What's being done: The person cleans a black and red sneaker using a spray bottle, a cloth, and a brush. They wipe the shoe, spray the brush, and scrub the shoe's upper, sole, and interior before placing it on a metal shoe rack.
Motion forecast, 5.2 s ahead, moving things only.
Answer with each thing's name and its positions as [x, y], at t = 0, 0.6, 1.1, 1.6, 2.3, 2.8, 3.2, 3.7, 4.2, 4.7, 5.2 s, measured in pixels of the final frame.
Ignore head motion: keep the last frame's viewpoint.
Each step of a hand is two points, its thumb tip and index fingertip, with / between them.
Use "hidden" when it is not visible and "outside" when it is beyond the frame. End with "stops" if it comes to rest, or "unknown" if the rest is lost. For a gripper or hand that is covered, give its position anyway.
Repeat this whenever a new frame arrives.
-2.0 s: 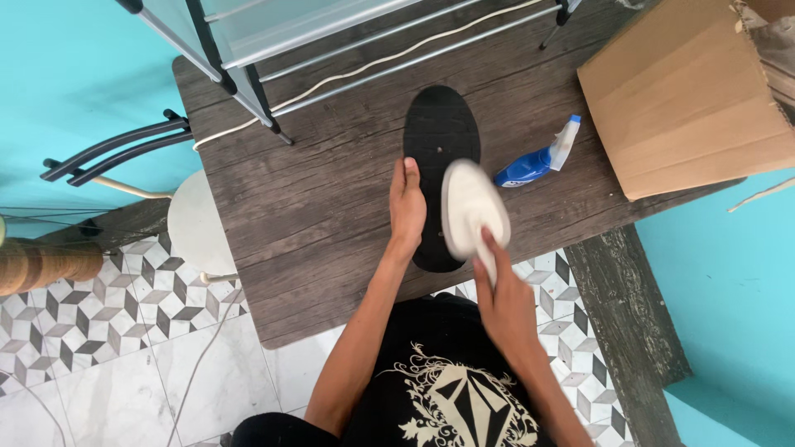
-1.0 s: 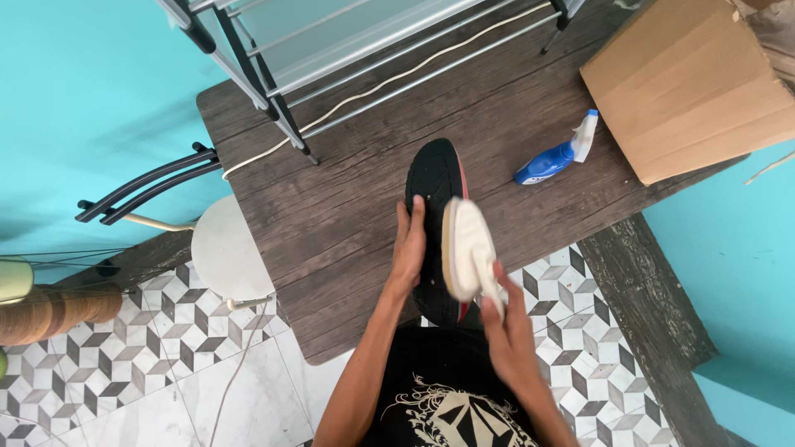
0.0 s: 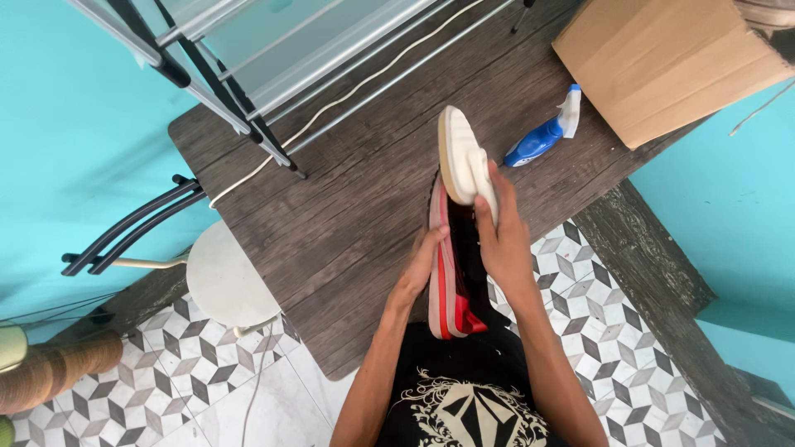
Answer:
black and red sneaker: [452, 255] [451, 254] [454, 255] [457, 255] [467, 234] [453, 183] [469, 188] [450, 172] [437, 160] [463, 183] [454, 187]
white scrub brush: [465, 161] [465, 145] [470, 148] [469, 142] [513, 178] [518, 232] [515, 110] [515, 193] [532, 227] [524, 152] [557, 193]
left hand: [441, 226]/[440, 213] [436, 218]/[443, 215] [435, 217]/[449, 217] [439, 214]/[451, 217] [471, 209]/[456, 204] [440, 154]/[435, 158] [455, 149]/[453, 147] [430, 143]/[424, 143] [413, 135]/[415, 136] [445, 168]/[452, 166] [410, 186]/[444, 170]
right hand: [477, 197]/[491, 163] [474, 188]/[487, 149] [480, 187]/[487, 149] [489, 179]/[495, 141] [524, 213]/[527, 180] [535, 265]/[530, 233] [524, 143]/[525, 117] [529, 228]/[527, 196] [548, 264]/[547, 227] [534, 192]/[539, 155] [570, 240]/[579, 203]

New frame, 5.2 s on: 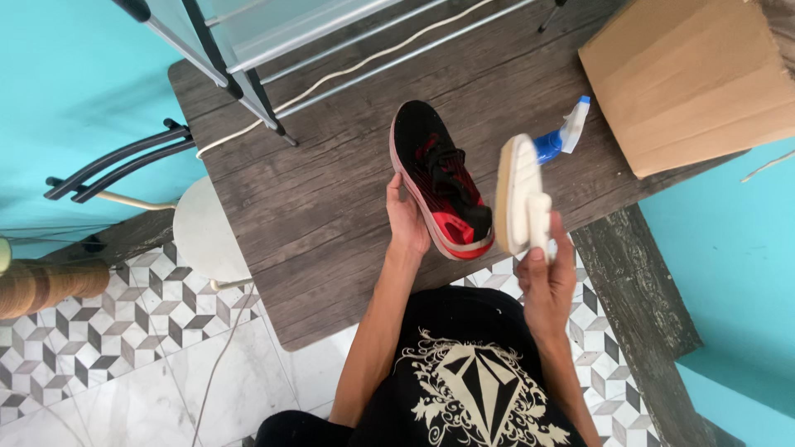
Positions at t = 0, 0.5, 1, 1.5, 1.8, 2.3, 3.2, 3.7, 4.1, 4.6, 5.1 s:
black and red sneaker: [439, 181] [435, 163] [424, 169] [433, 184] [434, 194] [412, 221] [373, 242] [400, 232] [415, 220] [439, 256] [432, 218]
white scrub brush: [522, 201] [475, 210] [466, 226] [468, 216] [462, 207] [470, 155] [485, 160] stops
gray cloth: hidden hidden hidden hidden hidden [440, 189] [449, 187] [416, 247] [396, 270] [435, 179] [433, 263]
left hand: [392, 173]/[432, 163] [406, 161]/[428, 155] [397, 156]/[387, 134] [414, 165]/[414, 152] [414, 179]/[410, 158] [384, 206]/[373, 202] [369, 242]/[362, 230] [375, 219]/[376, 211] [395, 204]/[398, 188] [421, 226]/[427, 199] [409, 202]/[411, 181]
right hand: [536, 253]/[553, 217] [488, 248]/[491, 213] [483, 268]/[485, 229] [478, 257]/[483, 218] [475, 243]/[479, 206] [477, 176]/[491, 158] [444, 210]/[460, 190] [434, 273]/[439, 247] [389, 296]/[402, 276] [436, 181]/[447, 173] [433, 296]/[437, 258]

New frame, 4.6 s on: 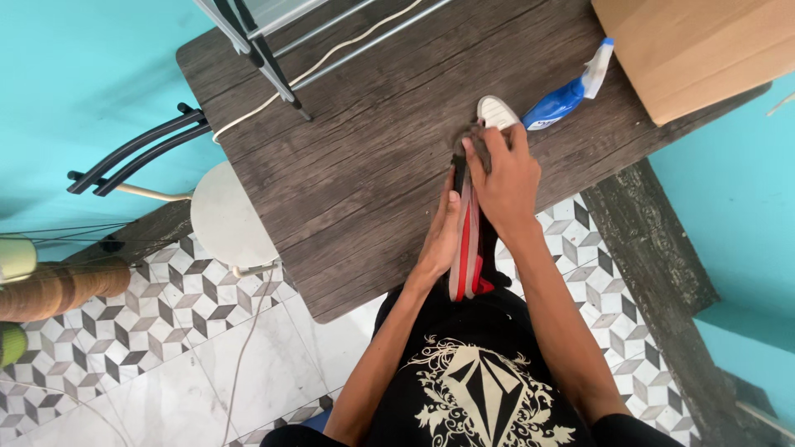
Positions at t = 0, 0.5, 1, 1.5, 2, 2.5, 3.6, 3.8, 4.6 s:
black and red sneaker: [468, 226] [459, 188] [463, 204] [472, 189] [468, 191] [480, 204] [479, 210] [472, 212] [469, 209]
gray cloth: [471, 140] [470, 229] [464, 118] [478, 150] [489, 177] [519, 120] [526, 96] [515, 127] [478, 188]
left hand: [450, 195]/[451, 170] [437, 171]/[434, 153] [442, 167]/[438, 146] [459, 166]/[448, 149] [455, 172]/[440, 159] [475, 189]/[447, 171] [465, 194]/[443, 180] [457, 190]/[438, 179] [449, 185]/[450, 169]
right hand: [465, 147]/[476, 138] [466, 265]/[468, 227] [463, 156]/[473, 130] [487, 169]/[491, 147] [480, 206]/[491, 192] [499, 147]/[515, 145] [515, 118]/[538, 98] [503, 156]/[520, 128] [478, 207]/[478, 179]

